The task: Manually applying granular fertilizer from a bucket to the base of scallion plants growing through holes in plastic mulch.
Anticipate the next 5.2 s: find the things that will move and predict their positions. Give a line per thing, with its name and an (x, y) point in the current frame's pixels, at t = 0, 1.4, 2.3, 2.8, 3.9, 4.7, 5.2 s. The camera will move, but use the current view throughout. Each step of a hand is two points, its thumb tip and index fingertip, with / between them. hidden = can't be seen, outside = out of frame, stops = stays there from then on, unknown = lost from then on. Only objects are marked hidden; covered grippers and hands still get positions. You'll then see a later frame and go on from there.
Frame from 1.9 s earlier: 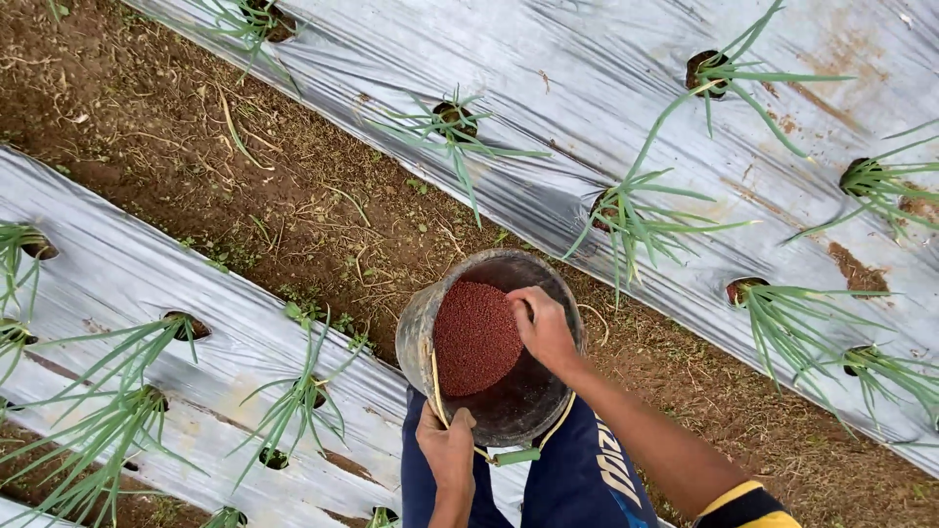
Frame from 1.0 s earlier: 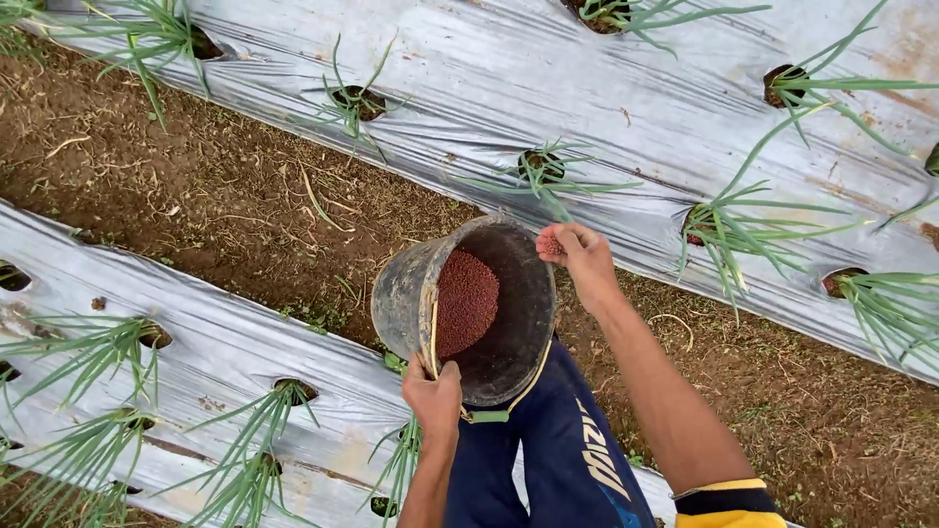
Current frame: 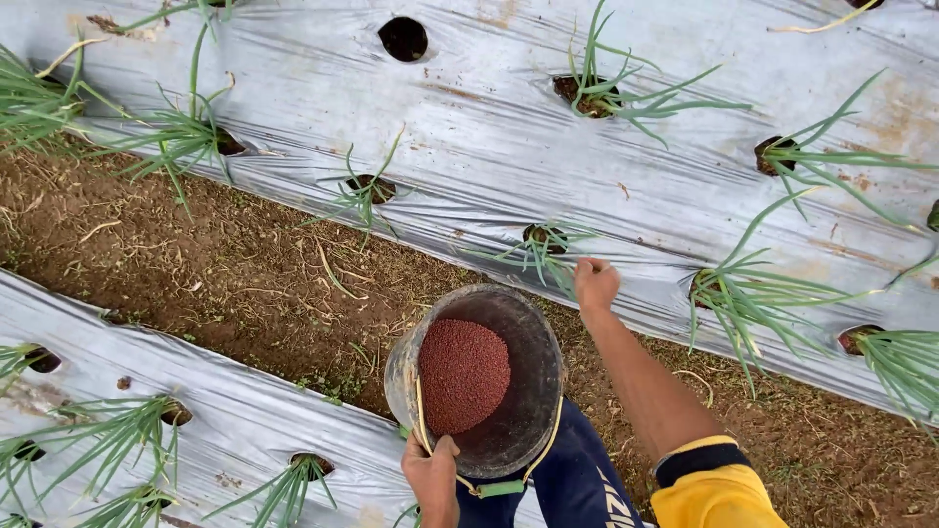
dark bucket of red fertilizer granules: (477, 380) (245, 320) (168, 291) (9, 268) (31, 240) outside outside
left hand: (454, 448)/(447, 430) (202, 392)/(193, 389) (128, 353)/(110, 354) outside outside outside outside
right hand: (584, 263)/(579, 264) (351, 204)/(341, 209) (234, 225)/(245, 226) (143, 247)/(151, 258) (184, 163)/(187, 160) outside outside

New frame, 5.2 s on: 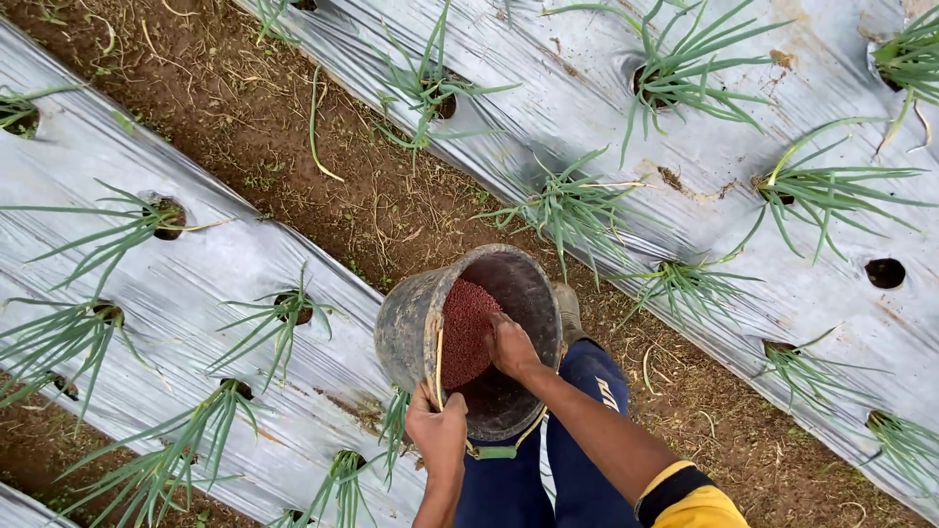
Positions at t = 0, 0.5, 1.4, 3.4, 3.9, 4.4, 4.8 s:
dark bucket of red fertilizer granules: (471, 342) (531, 330) (398, 266) hidden outside outside outside
left hand: (456, 402)/(442, 411) (495, 405)/(486, 384) (356, 326)/(318, 331) unknown
right hand: (489, 334)/(484, 313) (492, 297)/(479, 270) (445, 275)/(444, 275) (197, 209)/(213, 166) outside outside outside

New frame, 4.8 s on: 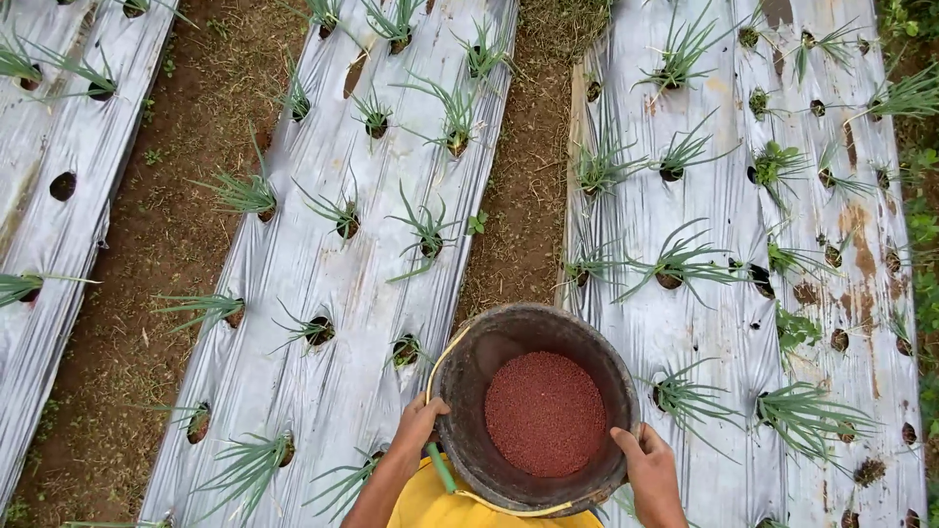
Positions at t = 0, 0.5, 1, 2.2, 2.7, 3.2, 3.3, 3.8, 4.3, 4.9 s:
dark bucket of red fertilizer granules: (534, 409) (532, 286) (571, 144) outside outside outside outside outside outside outside
left hand: (446, 411)/(433, 404) (461, 317)/(468, 324) (536, 180)/(517, 197) outside outside outside outside outside outside outside
right hand: (616, 433)/(627, 451) (599, 311)/(609, 329) (644, 165)/(659, 174) (565, 0)/(570, 2) outside outside outside outside outside outside

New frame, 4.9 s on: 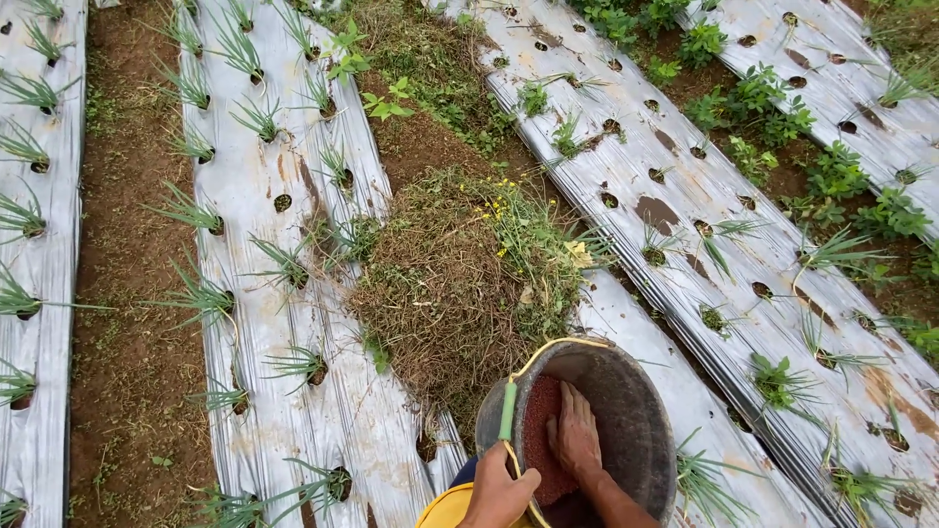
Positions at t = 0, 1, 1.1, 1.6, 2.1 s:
dark bucket of red fertilizer granules: (577, 437) outside outside outside outside
left hand: (531, 471)/(523, 468) outside outside outside outside
right hand: (550, 416)/(564, 381) outside outside outside outside

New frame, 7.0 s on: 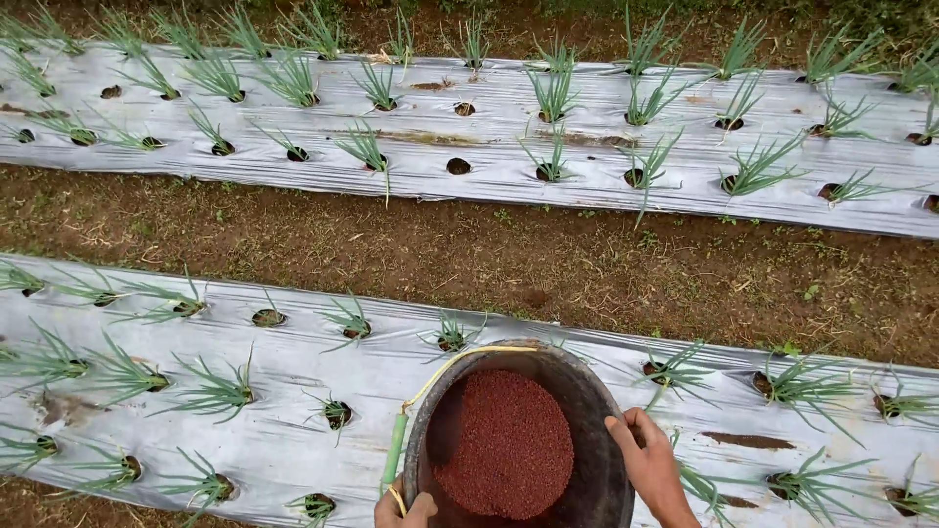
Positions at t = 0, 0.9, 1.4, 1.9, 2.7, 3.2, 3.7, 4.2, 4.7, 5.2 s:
dark bucket of red fertilizer granules: (518, 444) (481, 109) (476, 21) outside outside outside outside outside outside outside
left hand: (430, 497)/(419, 475) (422, 114)/(420, 120) unknown
right hand: (610, 412)/(627, 437) (543, 115)/(541, 126) (526, 24)/(533, 30) outside outside outside outside outside outside outside

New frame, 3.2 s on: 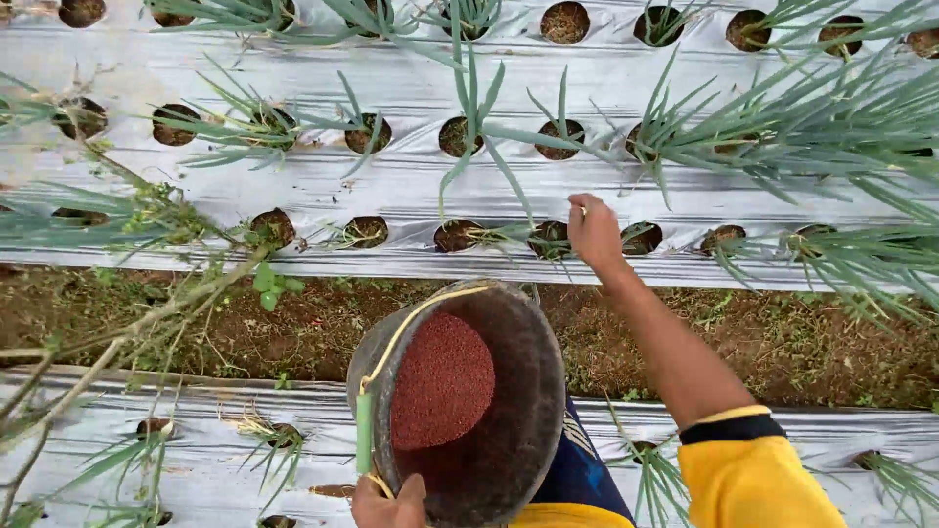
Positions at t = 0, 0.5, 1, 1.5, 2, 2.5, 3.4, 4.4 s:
dark bucket of red fertilizer granules: (459, 402) (518, 384) (474, 398) (464, 400) (465, 396) (460, 396) (454, 399) (450, 393)
left hand: (414, 481)/(405, 493) (478, 462)/(466, 464) (451, 472)/(437, 491) (437, 476)/(424, 493) (441, 475)/(422, 498) (433, 476)/(419, 491) (425, 480)/(415, 493) (419, 473)/(405, 492)
right hand: (575, 206)/(570, 198) (538, 193)/(535, 150) (491, 190)/(489, 165) (501, 204)/(506, 199) (505, 161)/(502, 143) (506, 158)/(492, 124) (426, 189)/(421, 151) (380, 172)/(377, 148)

